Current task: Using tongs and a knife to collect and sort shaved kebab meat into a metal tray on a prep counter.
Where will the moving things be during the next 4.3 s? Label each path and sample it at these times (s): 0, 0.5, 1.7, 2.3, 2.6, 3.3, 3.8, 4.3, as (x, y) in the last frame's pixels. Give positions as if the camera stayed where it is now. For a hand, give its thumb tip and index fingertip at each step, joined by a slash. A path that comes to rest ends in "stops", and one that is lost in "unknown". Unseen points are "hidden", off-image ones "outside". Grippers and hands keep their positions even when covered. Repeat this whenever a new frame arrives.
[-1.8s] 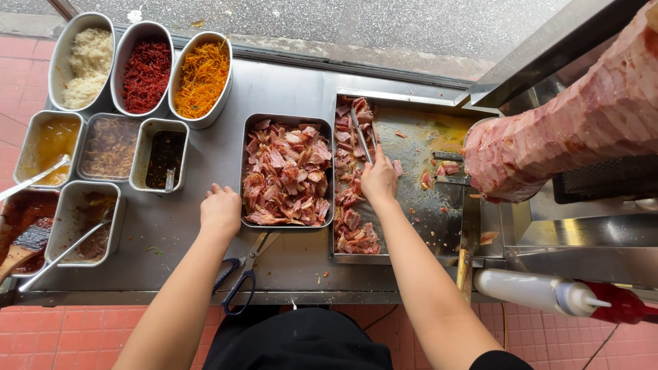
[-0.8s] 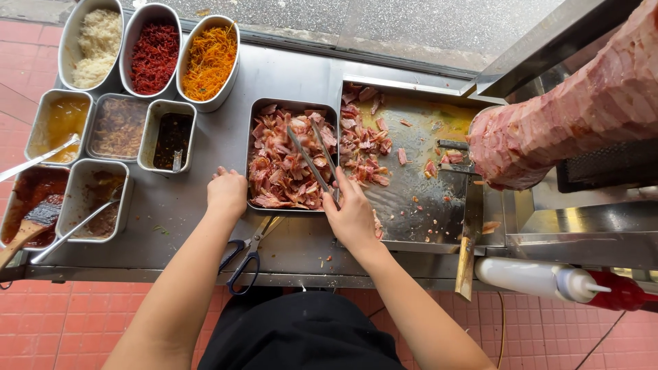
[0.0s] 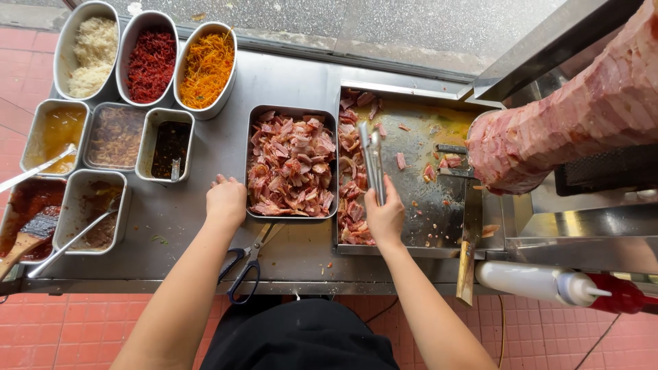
metal tongs: (373, 164) (358, 118) (378, 172) (384, 175) (412, 153) (463, 191) (423, 205) (418, 215)
right hand: (369, 190)/(385, 176) (360, 138)/(370, 126) (384, 191)/(390, 175) (386, 195)/(395, 179) (406, 167)/(424, 159) (450, 207)/(463, 206) (417, 227)/(435, 217) (413, 239)/(426, 226)

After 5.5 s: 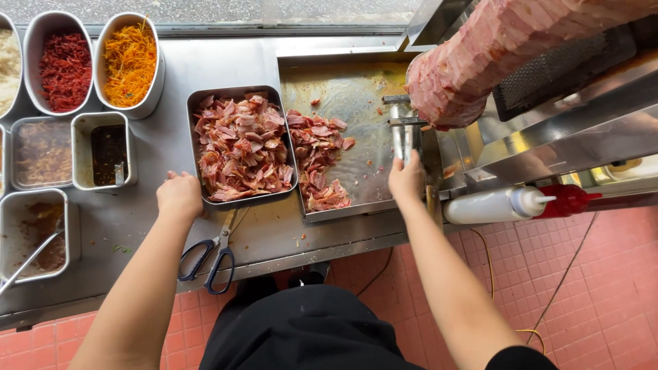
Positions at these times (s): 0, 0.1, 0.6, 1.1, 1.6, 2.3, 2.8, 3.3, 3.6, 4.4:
metal tongs: (402, 136) (410, 132) (332, 147) (336, 170) (335, 165) (260, 166) (311, 160) (367, 188) (415, 183) (305, 187)
wooden-handled knife: (433, 180) (433, 180) (433, 180) (433, 180) (433, 180) (433, 180) (433, 180) (429, 187) (455, 195) (437, 182)
long tan strip of meat: (447, 173) (447, 173) (447, 173) (447, 173) (447, 173) (447, 173) (447, 173) (447, 173) (447, 175) (340, 150)
left hand: (195, 206)/(181, 174) (195, 203)/(182, 176) (189, 197)/(181, 176) (190, 199)/(180, 175) (190, 197)/(181, 175) (186, 197)/(176, 174) (316, 188)/(331, 201) (355, 206)/(341, 196) (402, 196)/(395, 181) (289, 210)/(292, 220)
right hand: (397, 158)/(410, 151) (403, 151)/(414, 147) (348, 170)/(349, 152) (360, 193)/(358, 167) (349, 185)/(350, 166) (277, 201)/(288, 173) (324, 207)/(332, 194) (427, 214)/(441, 201) (454, 219)/(458, 210) (413, 220)/(441, 196)

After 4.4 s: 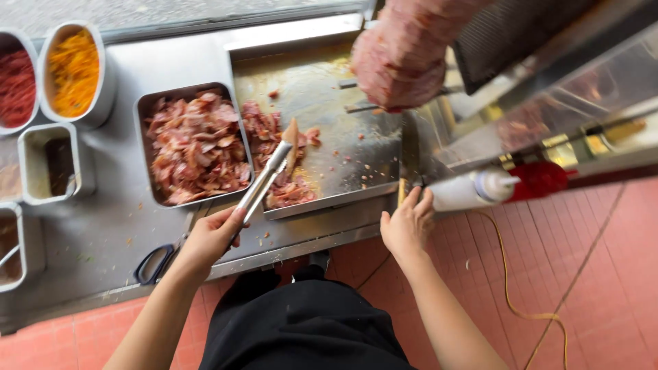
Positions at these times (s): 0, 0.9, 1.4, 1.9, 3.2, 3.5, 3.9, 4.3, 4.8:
metal tongs: (261, 185) (79, 227) (93, 222) (103, 222) (261, 169) (233, 172) (218, 176) (211, 172) (216, 167)
wooden-handled knife: (407, 170) (387, 187) (387, 187) (387, 187) (407, 182) (421, 174) (342, 190) (370, 188) (340, 185)
blue-handled scissors: (170, 255) (182, 243) (229, 237) (244, 242) (201, 239) stops
long tan strip of meat: (291, 144) (85, 177) (121, 179) (142, 185) (311, 158) (281, 150) (260, 149) (254, 144) (261, 145)
left hand: (243, 210)/(252, 219) (66, 262)/(56, 250) (76, 255)/(62, 235) (67, 254)/(64, 235) (230, 189)/(236, 170) (200, 197)/(205, 174) (193, 202)/(189, 180) (188, 200)/(184, 177) (189, 188)/(189, 169)
right hand: (385, 212)/(413, 185) (165, 285)/(174, 273) (248, 263)/(254, 236) (278, 263)/(274, 240) (421, 200)/(414, 183) (414, 197)/(429, 176) (341, 190)/(343, 178) (370, 182)/(374, 176) (355, 183)/(359, 176)

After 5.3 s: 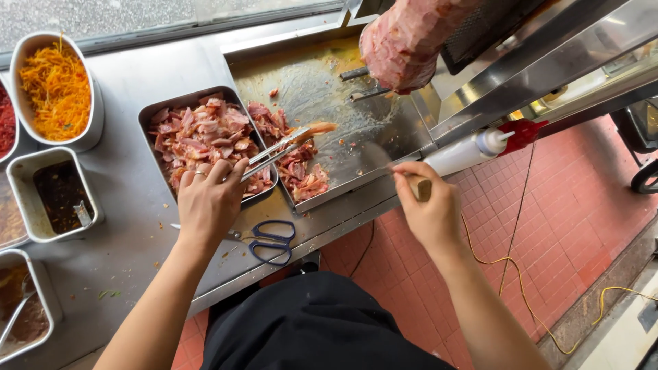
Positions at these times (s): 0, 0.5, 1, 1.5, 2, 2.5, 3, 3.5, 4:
metal tongs: (269, 155) (308, 142) (374, 128) (372, 109) (331, 130) (333, 137) (369, 110) (368, 110) (362, 115)
wooden-handled knife: (394, 170) (450, 167) (488, 158) (484, 143) (462, 149) (442, 145) (493, 109) (482, 80) (455, 75)
long tan strip of meat: (317, 129) (346, 120) (392, 119) stops
left hand: (247, 179)/(245, 160) (287, 159)/(291, 142) (364, 151)/(362, 125) (358, 135)/(349, 114) (311, 152)/(308, 142) (317, 164)/(306, 142) (352, 131)/(347, 120) (348, 125)/(344, 123) (340, 131)/(337, 129)
right hand: (399, 174)/(399, 168) (452, 181)/(453, 173) (486, 177)/(491, 171) (485, 160)/(490, 156) (467, 163)/(470, 159) (457, 148)/(459, 143) (509, 115)/(522, 103) (497, 83)/(508, 69) (467, 79)/(476, 66)

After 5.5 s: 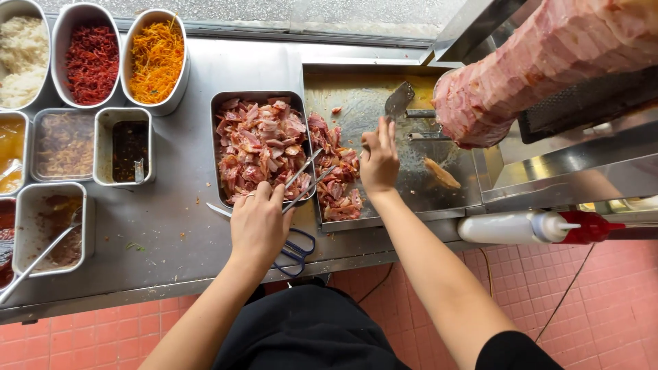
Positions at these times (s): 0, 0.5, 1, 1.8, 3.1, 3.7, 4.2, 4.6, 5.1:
metal tongs: (303, 182) (303, 175) (304, 171) (307, 173) (324, 157) (347, 173) (338, 189) (352, 207) (398, 204)
wooden-handled knife: (392, 113) (358, 131) (393, 139) (394, 192) (425, 210) (404, 239) (421, 192) (425, 195) (425, 195)
left hand: (293, 212)/(281, 187) (291, 205)/(279, 178) (295, 197)/(283, 181) (295, 193)/(288, 183) (302, 163)/(298, 170) (332, 196)/(328, 176) (326, 213)/(326, 215) (349, 236)/(354, 224) (276, 215)/(271, 200)
right hand: (370, 137)/(367, 140) (364, 166)/(362, 168) (410, 166)/(416, 174) (428, 227)/(441, 232) (442, 242)/(449, 249) (425, 277)/(433, 277) (427, 243)/(427, 246) (394, 234)/(392, 223) (399, 231)/(412, 214)

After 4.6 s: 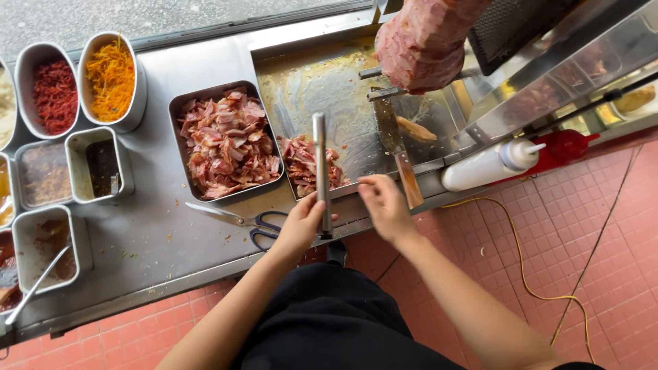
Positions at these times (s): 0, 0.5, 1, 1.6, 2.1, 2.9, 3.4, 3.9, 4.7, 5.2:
metal tongs: (322, 175) (365, 161) (323, 180) (321, 179) (314, 171) (255, 181) (230, 181) (260, 186) (242, 201) (336, 146)
rectangular metal tray of shaved meat: (226, 142) (226, 142) (226, 142) (226, 142) (222, 156) (208, 166) (208, 163) (209, 164) (207, 164) (216, 162)
left hand: (323, 202)/(329, 192) (251, 198)/(244, 185) (202, 192)/(195, 184) (195, 206)/(187, 191) (198, 208)/(187, 193) stops
right hand: (362, 189)/(362, 180) (370, 187)/(382, 168) (335, 204)/(346, 198) (326, 202)/(343, 173) (325, 196)/(332, 169) (276, 208)/(276, 180) (251, 209)/(248, 180) (276, 214)/(279, 184) (272, 223)/(264, 193) (338, 160)/(350, 149)

